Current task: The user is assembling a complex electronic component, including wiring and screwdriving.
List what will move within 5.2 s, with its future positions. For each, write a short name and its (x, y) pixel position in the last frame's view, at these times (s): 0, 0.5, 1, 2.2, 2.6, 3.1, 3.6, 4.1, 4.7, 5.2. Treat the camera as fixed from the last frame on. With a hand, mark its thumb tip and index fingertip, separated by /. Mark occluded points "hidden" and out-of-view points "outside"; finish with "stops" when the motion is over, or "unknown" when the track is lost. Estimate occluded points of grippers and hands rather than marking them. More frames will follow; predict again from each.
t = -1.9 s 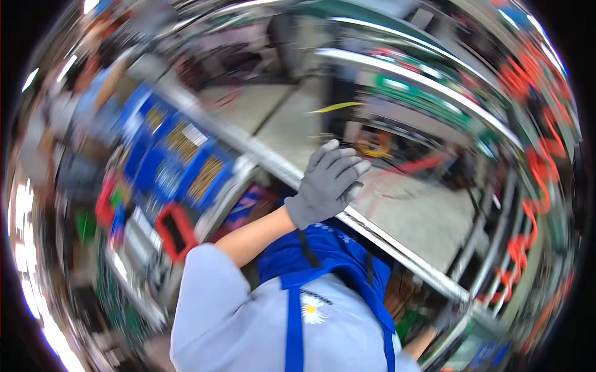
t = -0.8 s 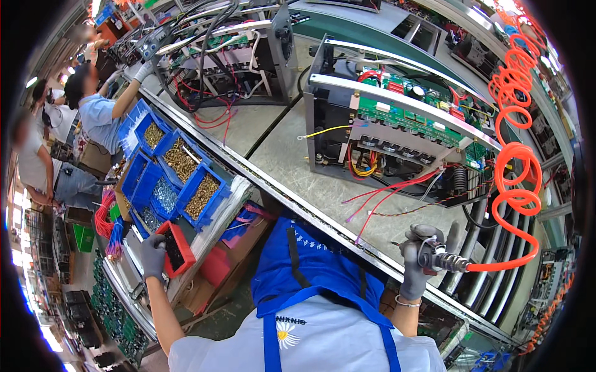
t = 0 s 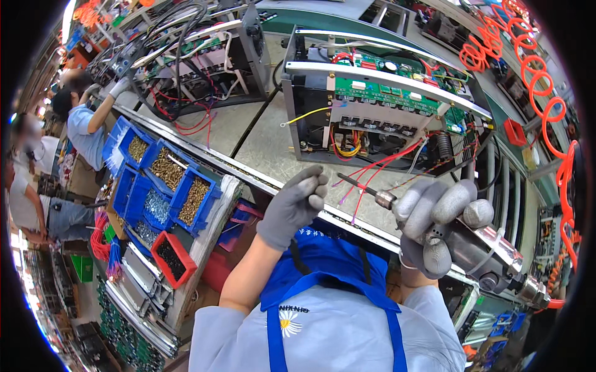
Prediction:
pneumatic screwdriver: (466, 244) (432, 236) (449, 238) (427, 160) (429, 149) (429, 75) (380, 5) outside outside outside
yellow wire with ring terminal: (309, 113) (309, 113) (309, 113) (321, 112) (317, 96) (312, 75) (309, 73) (324, 91) (319, 90) (314, 85)
left hand: (303, 179)/(314, 167) (296, 162)/(313, 168) (310, 160)/(329, 164) (312, 117)/(314, 110) (323, 111)/(320, 104) (329, 85)/(319, 80) (326, 83)/(311, 85) (308, 74)/(303, 63) (305, 77)/(301, 72) (236, 102)/(248, 94)
right hand: (428, 270)/(466, 213) (401, 262)/(437, 203) (425, 261)/(472, 206) (402, 150)/(410, 101) (397, 128)/(419, 76) (368, 47)/outside (306, 4)/outside outside outside outside

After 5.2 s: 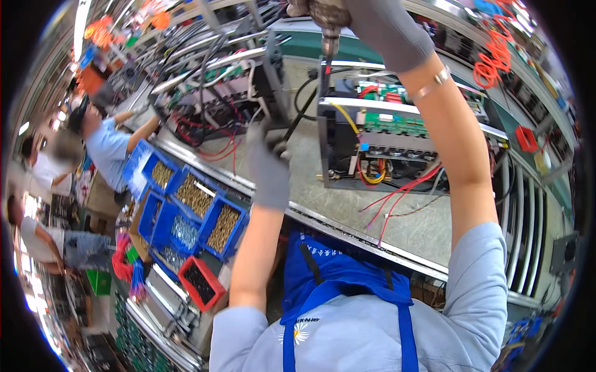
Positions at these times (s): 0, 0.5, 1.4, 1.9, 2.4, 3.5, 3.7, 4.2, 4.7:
pneumatic screwdriver: (330, 14) (493, 266) (505, 271) (504, 276) (565, 223) (540, 109) (538, 105) stops
open electronic chassis with green circuit board: (400, 132) (400, 132) (400, 132) (400, 132) (410, 139) (410, 132) (409, 132) (410, 133) (418, 133)
left hand: (268, 133)/(279, 125) (376, 198)/(387, 200) (405, 201)/(411, 206) (431, 180)/(435, 197) (500, 152)/(513, 100) (492, 147)/(496, 113) (491, 147)/(495, 113) (486, 145)/(493, 111) (506, 159)/(491, 126)
right hand: outside (479, 277)/(512, 242) (491, 277)/(516, 250) (493, 280)/(524, 263) unknown

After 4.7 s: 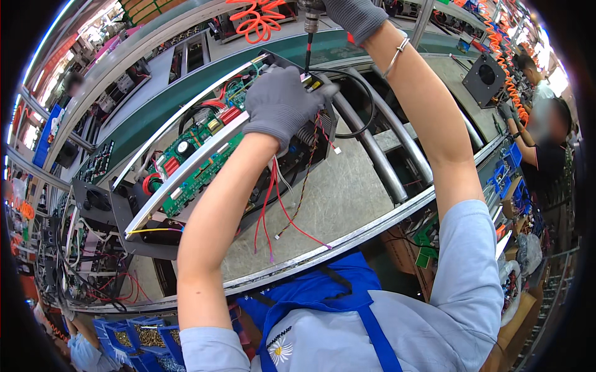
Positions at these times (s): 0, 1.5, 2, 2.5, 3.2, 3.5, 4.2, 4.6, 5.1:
pneumatic screwdriver: (313, 7) (387, 198) (296, 287) (295, 291) (358, 221) (352, 215) (361, 210) (361, 206) (352, 217)
open electronic chassis with green circuit board: (228, 158) (215, 169) (215, 169) (215, 169) (215, 169) (215, 169) (215, 169) (222, 161) (222, 164)
left hand: (333, 93)/(291, 77) (347, 214)/(337, 177) (231, 307)/(215, 287) (172, 368)/(169, 367) outside (143, 359)/(140, 348) (189, 93)/(204, 83) (246, 112)/(246, 110) (241, 119)/(247, 113)
right hand: outside (343, 232)/(327, 185) (304, 289)/(293, 285) (320, 313)/(286, 288) (367, 235)/(343, 219) (357, 226)/(332, 208) (389, 187)/(319, 212) (389, 184)/(317, 209) (378, 195)/(314, 211)

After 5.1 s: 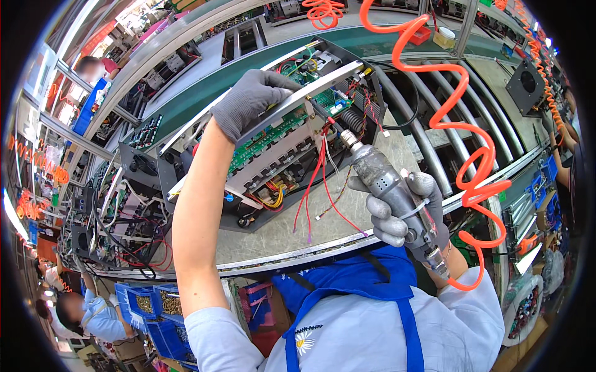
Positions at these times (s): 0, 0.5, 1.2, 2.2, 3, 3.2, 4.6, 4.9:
pneumatic screwdriver: (389, 189) (390, 191) (321, 256) (268, 260) (247, 282) (244, 281) (458, 246) (463, 217)
open electronic chassis with green circuit board: (275, 135) (274, 135) (253, 159) (246, 161) (250, 159) (252, 160) (265, 149) (271, 145)
left hand: (294, 96)/(299, 91) (290, 97)/(299, 91) (168, 101)/(185, 95) (191, 153)/(196, 145) (194, 164)/(206, 154) (193, 169)/(208, 155) (236, 190)/(183, 189) (230, 193)/(186, 196)
right hand: (414, 171)/(356, 180) (408, 168)/(356, 178) (340, 266)/(322, 253) (283, 273)/(279, 247) (268, 269)/(249, 260) (266, 270)/(247, 262) (466, 228)/(457, 237) (465, 205)/(462, 209)

